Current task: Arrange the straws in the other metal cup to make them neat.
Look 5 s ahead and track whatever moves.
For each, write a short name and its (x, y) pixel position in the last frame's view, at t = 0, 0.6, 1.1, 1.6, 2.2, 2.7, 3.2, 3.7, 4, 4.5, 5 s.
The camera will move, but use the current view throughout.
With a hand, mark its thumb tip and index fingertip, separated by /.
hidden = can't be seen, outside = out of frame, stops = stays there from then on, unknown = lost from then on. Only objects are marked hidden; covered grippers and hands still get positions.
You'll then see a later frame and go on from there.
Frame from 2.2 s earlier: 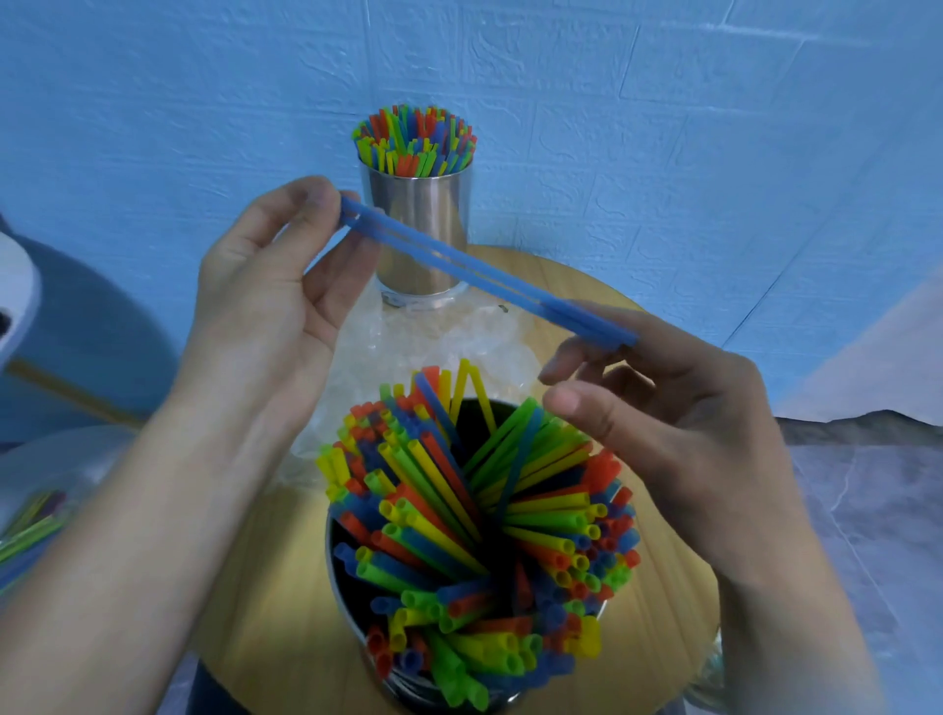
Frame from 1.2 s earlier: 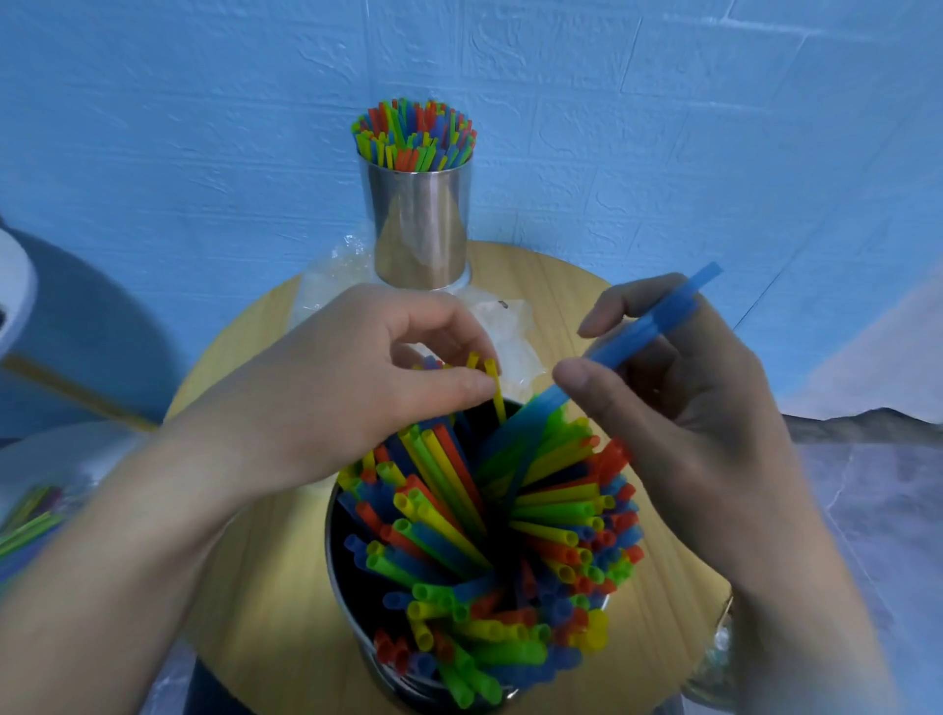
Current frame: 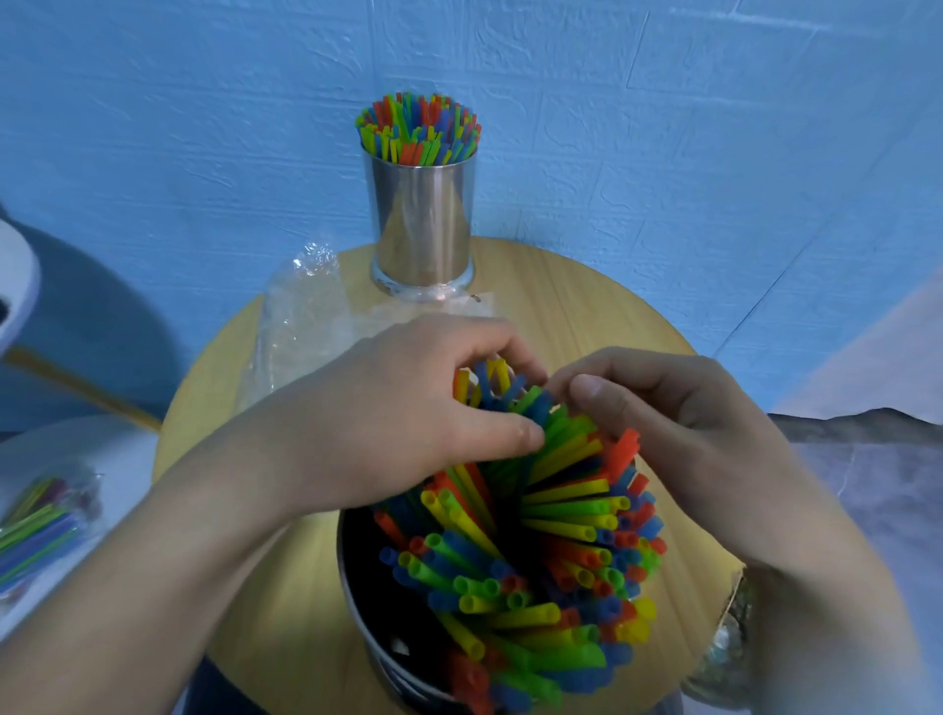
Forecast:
bunch of colorful straws: (519, 531) (523, 533) (525, 534) (502, 534) (502, 534) (519, 524) (530, 491) (541, 492) (542, 490) (540, 489) (531, 498)
green straw: hidden (547, 422) (559, 398) (494, 272) (737, 316) (604, 370) (552, 410) hidden hidden hidden hidden
red straw: hidden hidden hidden hidden hidden hidden hidden hidden hidden (581, 371) (563, 354)
left hand: (564, 431)/(565, 379) (562, 426)/(551, 401) (582, 429)/(580, 368) (482, 175)/(492, 170) (498, 279)/(508, 290) (550, 405)/(558, 387) (553, 379)/(576, 367) (602, 412)/(596, 382) (600, 396)/(583, 376) (598, 379)/(601, 368) (614, 322)/(619, 304)
right hand: (577, 379)/(538, 402) (579, 395)/(561, 418) (580, 361)/(585, 384) (583, 373)/(559, 356) (873, 255)/(802, 292) (595, 355)/(635, 306) (600, 355)/(568, 349) (613, 373)/(587, 410) (621, 385)/(592, 382) (614, 369)/(603, 369) (637, 317)/(635, 343)

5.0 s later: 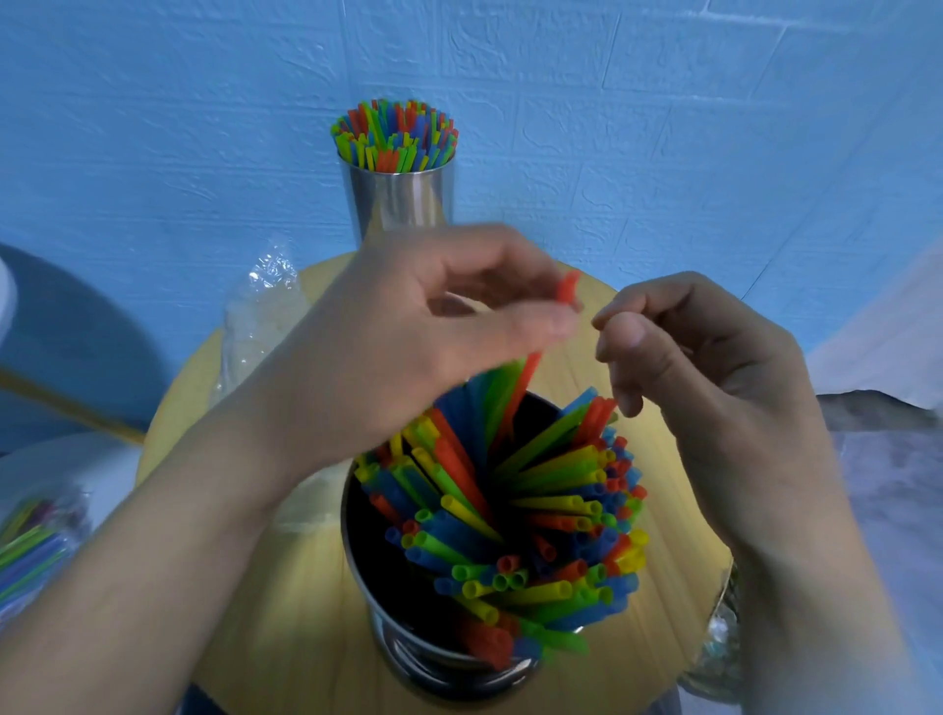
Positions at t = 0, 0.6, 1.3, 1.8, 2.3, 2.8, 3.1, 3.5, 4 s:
bunch of colorful straws: (504, 509) (497, 497) (507, 505) (508, 499) (517, 499) (521, 504) (524, 498) stops
red straw: (532, 361) (490, 233) (753, 321) (579, 372) hidden hidden hidden hidden hidden
left hand: (582, 327)/(586, 310) (391, 128)/(386, 126) (555, 367)/(566, 339) (528, 386)/(556, 368) (556, 414)/(557, 386) (561, 440)/(562, 403) (561, 405)/(552, 393) (541, 406)/(537, 389) (587, 430)/(573, 399)
right hand: (605, 322)/(605, 347) (581, 364)/(560, 338) (844, 252)/(764, 314) (604, 328)/(625, 257) (611, 372)/(582, 382) (579, 404)/(576, 384) (597, 395)/(588, 379) (600, 393)/(591, 403) (620, 428)/(589, 424)

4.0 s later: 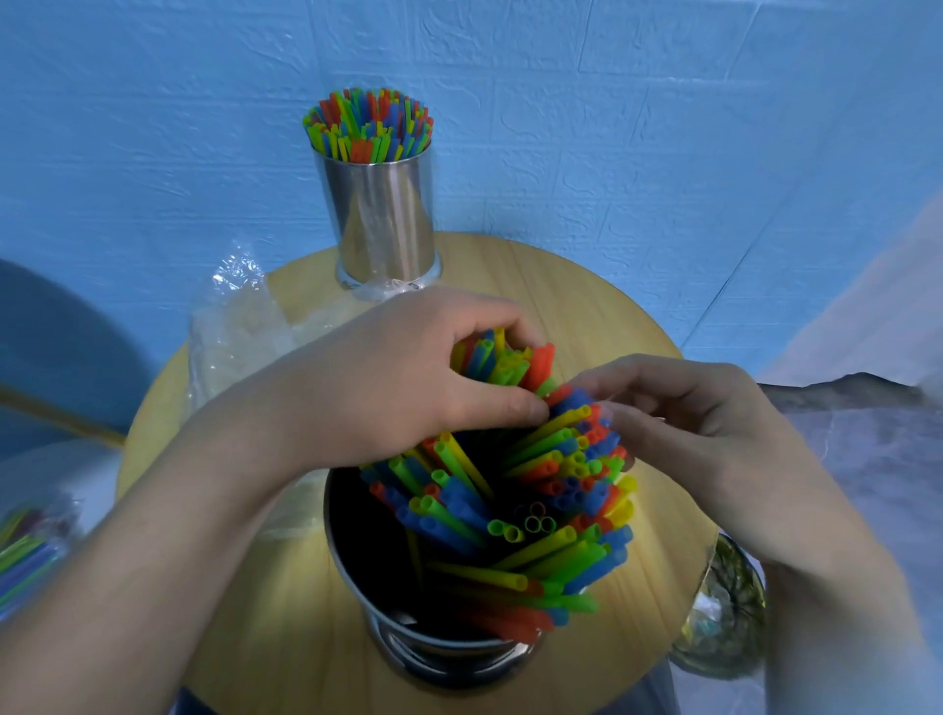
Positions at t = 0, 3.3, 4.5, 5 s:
bunch of colorful straws: (504, 481) (476, 416) (478, 432) (467, 433)
metal cup: (442, 627) (458, 580) stops
left hand: (560, 412)/(545, 382) (451, 521)/(447, 334) (509, 358)/(501, 356) (494, 300)/(490, 290)
right hand: (593, 410)/(561, 406) (497, 505)/(486, 363) (511, 420)/(483, 344) (510, 416)/(493, 344)

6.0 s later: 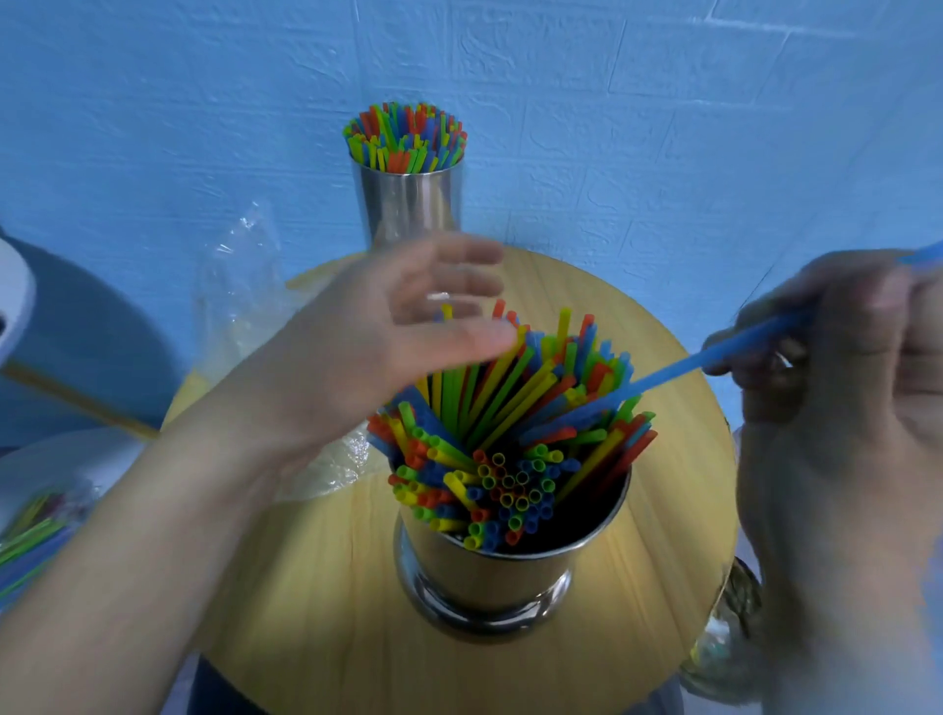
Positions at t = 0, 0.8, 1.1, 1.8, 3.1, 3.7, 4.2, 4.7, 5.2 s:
bunch of colorful straws: (504, 427) (514, 433) (514, 435) (519, 435) (514, 443) stops
yellow straw: hidden hidden hidden (532, 322) (502, 341) (514, 276) (665, 349) (591, 398) hidden
left hand: (514, 340)/(517, 272) (514, 349)/(525, 318) (517, 361)/(537, 318) (524, 356)/(533, 328) (530, 287)/(539, 276) (343, 186)/(335, 172) (552, 372)/(555, 302) (548, 366)/(552, 341) (561, 360)/(564, 355)
right hand: (860, 253)/(776, 307) (614, 335)/(589, 332) (609, 362)/(607, 348) (614, 359)/(588, 346) (633, 353)/(585, 356) (602, 399)/(610, 320) (651, 342)/(633, 374) (640, 350)/(599, 353) (598, 374)/(569, 374)

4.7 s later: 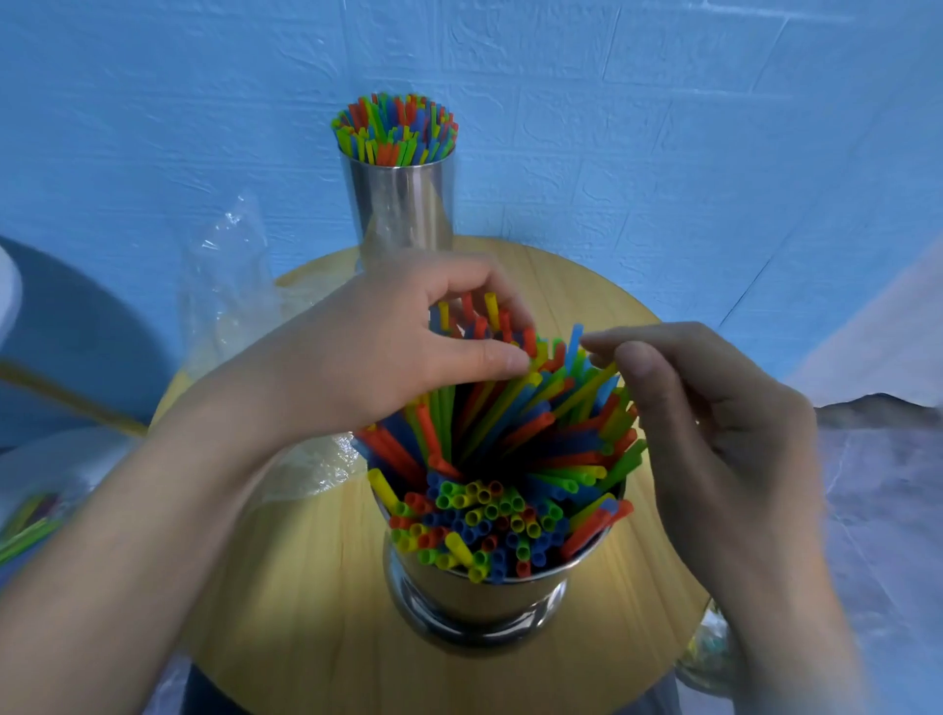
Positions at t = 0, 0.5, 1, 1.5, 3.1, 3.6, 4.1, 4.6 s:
pair of red straws: hidden hidden hidden (551, 365) (429, 190) (465, 271) (498, 345) (527, 410)
left hand: (535, 362)/(539, 337) (547, 356)/(551, 350) (543, 349)/(556, 348) (544, 364)/(560, 361) unknown
right hand: (628, 345)/(586, 349) (586, 371)/(555, 371) (592, 374)/(556, 364) (569, 377)/(565, 363) (570, 352)/(562, 304) unknown

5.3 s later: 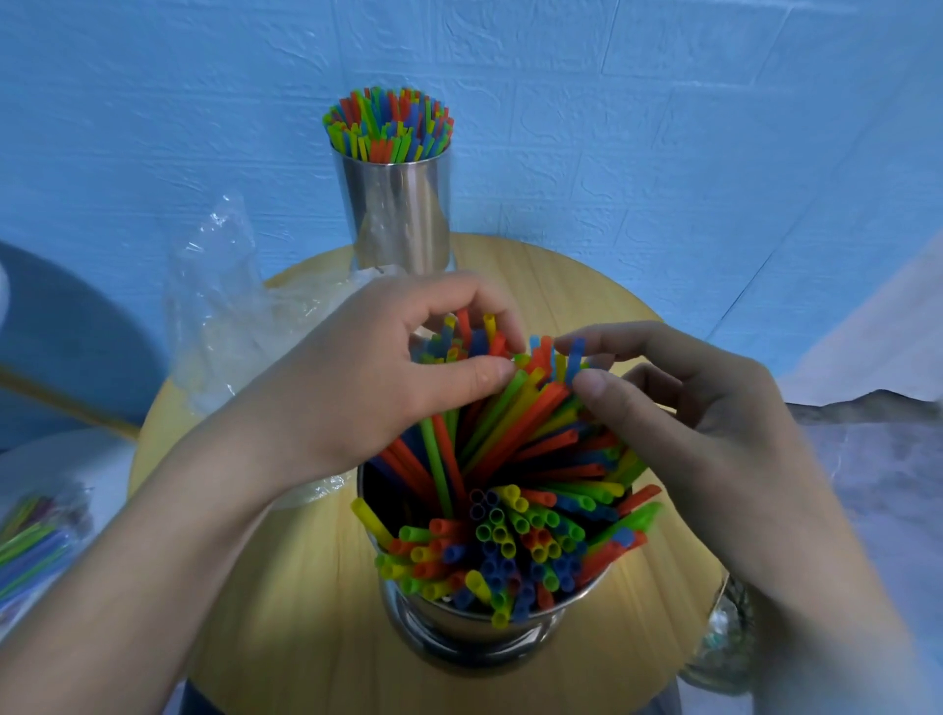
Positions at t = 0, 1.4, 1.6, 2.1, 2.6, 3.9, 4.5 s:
bunch of colorful straws: (507, 469) (520, 476) (519, 476) (508, 473) (508, 473) (539, 488) (560, 489)
yellow straw: hidden (586, 348) (577, 365) (460, 276) (585, 313) hidden hidden
left hand: (519, 372)/(530, 351) (591, 372)/(600, 312) (600, 371)/(590, 339) (340, 150)/(321, 155) (381, 264)/(355, 270) (539, 384)/(550, 343) (523, 377)/(531, 359)
right hand: (584, 384)/(558, 362) (590, 365)/(595, 367) (585, 365)/(602, 356) (622, 359)/(609, 350) (676, 351)/(661, 316) (607, 377)/(594, 366) (673, 359)/(607, 387)

